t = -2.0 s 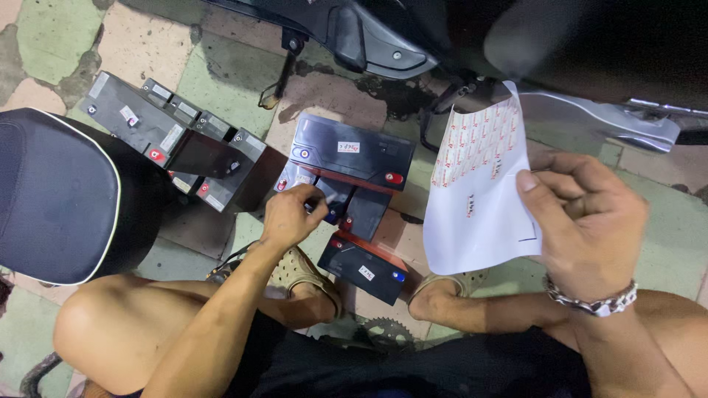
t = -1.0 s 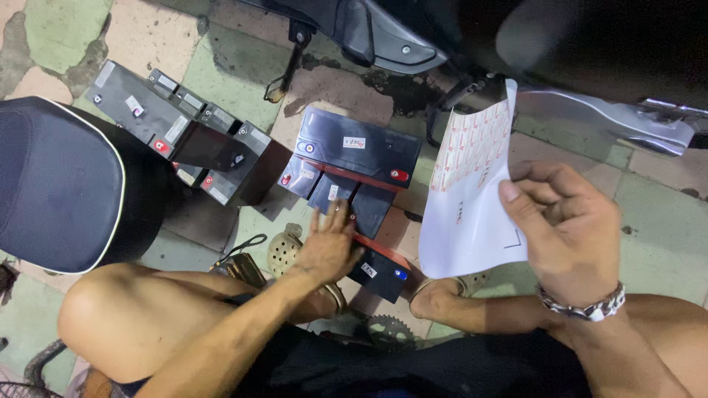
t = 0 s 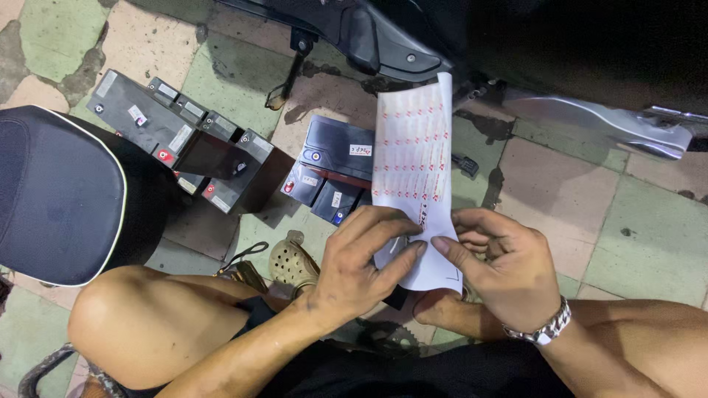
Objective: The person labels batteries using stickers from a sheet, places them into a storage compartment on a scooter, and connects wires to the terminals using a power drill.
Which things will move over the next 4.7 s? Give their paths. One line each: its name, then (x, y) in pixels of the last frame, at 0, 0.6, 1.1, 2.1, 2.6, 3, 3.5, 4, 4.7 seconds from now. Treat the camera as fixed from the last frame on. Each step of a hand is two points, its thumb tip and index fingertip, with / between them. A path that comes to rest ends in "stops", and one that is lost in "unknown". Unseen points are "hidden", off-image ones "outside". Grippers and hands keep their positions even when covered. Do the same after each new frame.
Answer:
white sticker sheet: (415, 182) (435, 190) (440, 192) (408, 210) (426, 198) (417, 204) (453, 194) (467, 191) (471, 182)
small white sticker: hidden hidden hidden (400, 235) (411, 229) (406, 234) (386, 220) (366, 215) (373, 206)
left hand: (420, 251)/(415, 228) (412, 248)/(412, 231) (410, 249)/(410, 235) (394, 237)/(395, 227) (407, 243)/(407, 220) (401, 236)/(405, 229) (375, 233)/(374, 223) (360, 225)/(356, 225) (376, 259)/(376, 212)
right hand: (440, 247)/(444, 226) (433, 249)/(440, 227) (426, 249)/(431, 231) (432, 248)/(435, 229) (437, 240)/(441, 221) (432, 247)/(437, 232) (472, 220)/(480, 205) (487, 210)/(498, 199) (480, 214)/(485, 199)

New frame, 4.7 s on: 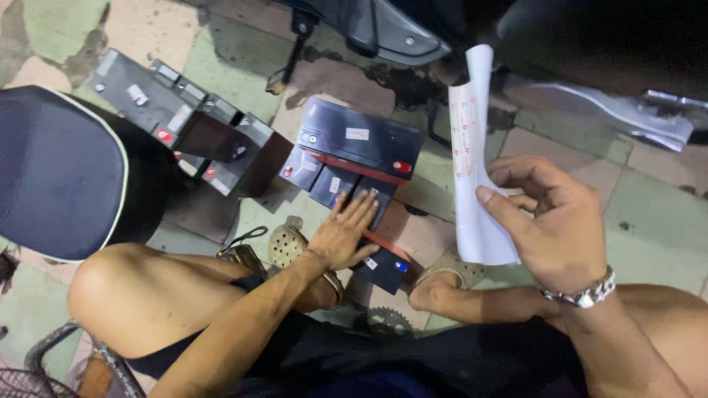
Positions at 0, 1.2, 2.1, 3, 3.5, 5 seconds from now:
white sticker sheet: (473, 160) (392, 151) outside outside outside hidden
left hand: (378, 247)/(376, 199) (382, 193)/(379, 179) outside outside outside unknown
right hand: (484, 192)/(489, 177) (429, 190)/(441, 160) outside outside outside unknown

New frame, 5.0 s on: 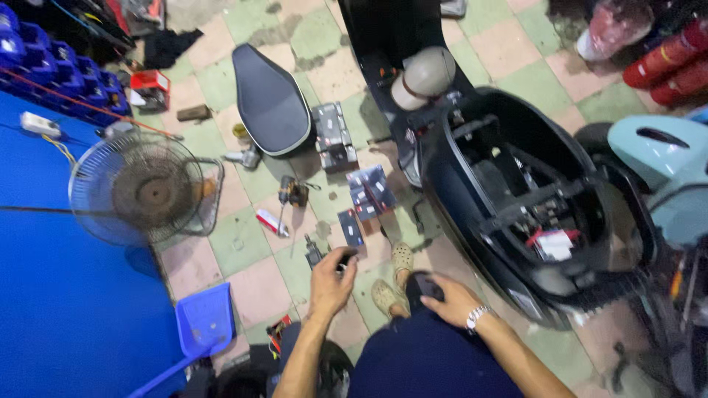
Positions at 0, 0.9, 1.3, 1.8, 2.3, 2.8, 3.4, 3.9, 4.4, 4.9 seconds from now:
maroon plastic stool: hidden hidden hidden outside outside outside outside outside outside (306, 39)
left hand: (354, 259)/(353, 252) (388, 167)/(385, 164) (330, 126)/(327, 120) (275, 42)/(276, 41) outside outside outside outside outside outside/(332, 9)
right hand: (424, 301)/(428, 279) (412, 184)/(412, 171) (346, 150)/(345, 142) (317, 43)/(324, 41) outside outside outside outside outside (280, 14)/(284, 18)

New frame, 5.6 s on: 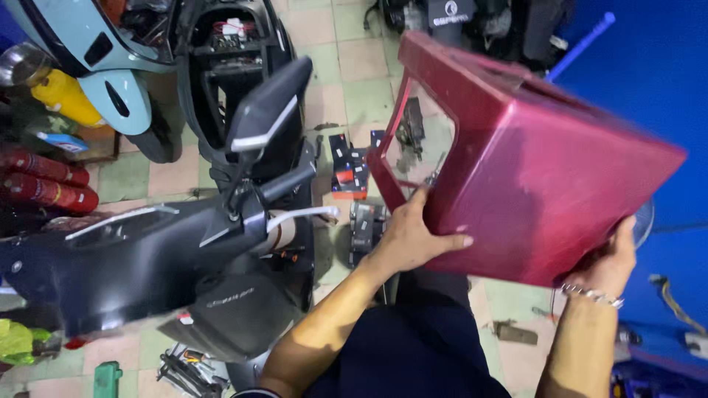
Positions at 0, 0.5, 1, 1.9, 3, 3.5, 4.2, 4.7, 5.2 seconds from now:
maroon plastic stool: (520, 171) outside outside (344, 21) (374, 44) (351, 58) (361, 61) (359, 75) (371, 94)
orange battery with dark top: (378, 144) (378, 144) (378, 144) (378, 144) (378, 144) (378, 144) (378, 144) (452, 153) (459, 143)
orange battery with dark top: (342, 157) (342, 157) (342, 157) (342, 157) (342, 157) (342, 157) (342, 157) (342, 157) (430, 198)
left hand: (468, 245)/(432, 187) outside outside (217, 21)/(217, 42) (233, 69)/(234, 78) (246, 79)/(250, 94) (238, 79)/(241, 95) (437, 138)/(454, 141) (436, 139)/(467, 138)
right hand: (635, 217)/(607, 196) outside outside (365, 3)/(369, 4) (344, 60)/(341, 60) (343, 77)/(342, 94) (354, 65)/(352, 87) (373, 109)/(356, 130) (421, 185)/(401, 202)

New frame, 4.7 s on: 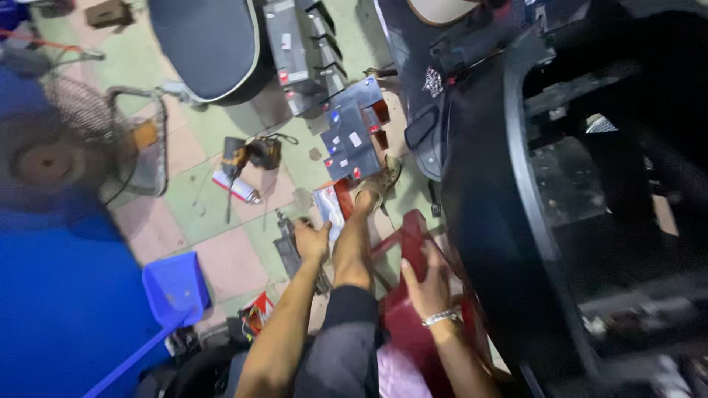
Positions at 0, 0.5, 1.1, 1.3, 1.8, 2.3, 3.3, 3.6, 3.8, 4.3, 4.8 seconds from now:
maroon plastic stool: (420, 315) (408, 288) (408, 288) (408, 288) (424, 274) (430, 311) outside stops
orange battery with dark top: (332, 208) (329, 209) (318, 184) (330, 152) (326, 141) (328, 147) stops
orange battery with dark top: (352, 144) (353, 146) (363, 141) (362, 146) (364, 133) (378, 111) (387, 147) stops
left hand: (329, 221)/(312, 215) (340, 223)/(307, 219) (322, 199)/(288, 193) (339, 165)/(308, 156) (324, 174)/(309, 163) (387, 161)/(404, 126) (530, 272)/(534, 235) (604, 258)/(624, 203) (594, 249)/(612, 213) (613, 241)/(611, 209) (602, 239)/(605, 213)
right hand: (401, 268)/(431, 244) (348, 161)/(376, 140) (360, 154)/(385, 135) (361, 157)/(386, 139) (422, 274)/(438, 265) (462, 290)/(477, 278) (489, 333)/(495, 324) (541, 299)/(598, 271) (544, 277)/(638, 259) (546, 244)/(615, 228) (535, 248)/(611, 239)

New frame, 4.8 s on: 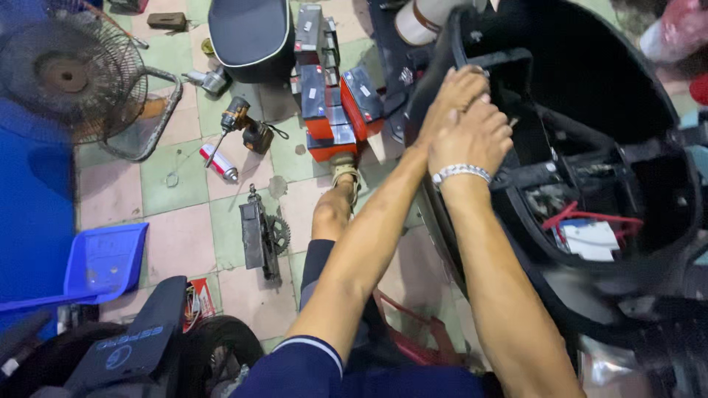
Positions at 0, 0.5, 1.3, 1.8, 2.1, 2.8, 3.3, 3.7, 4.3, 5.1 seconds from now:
maroon plastic stool: (418, 332) (418, 332) (373, 282) (357, 267) (352, 270) (346, 256) (346, 256) (346, 256) (356, 268) (339, 236)
orange battery with dark top: (363, 99) (363, 99) (363, 99) (363, 99) (363, 99) (365, 203) (361, 210) (371, 196) (367, 207) hidden
left hand: (487, 107)/(488, 94) (482, 105)/(481, 95) (504, 128)/(504, 117) (503, 118)/(502, 108) (491, 111)/(494, 97) (376, 182)/(370, 181) (363, 198)/(358, 197) (359, 203)/(355, 191) (363, 233)/(389, 215) (352, 196)/(385, 197)
right hand: (452, 113)/(490, 105) (447, 110)/(483, 103) (367, 270)/(375, 265) (350, 248)/(353, 251) (357, 237)/(352, 244) (386, 220)/(380, 223) (390, 222)/(382, 224) (393, 225)/(389, 227) (371, 242)/(370, 244) (348, 237)/(357, 235)

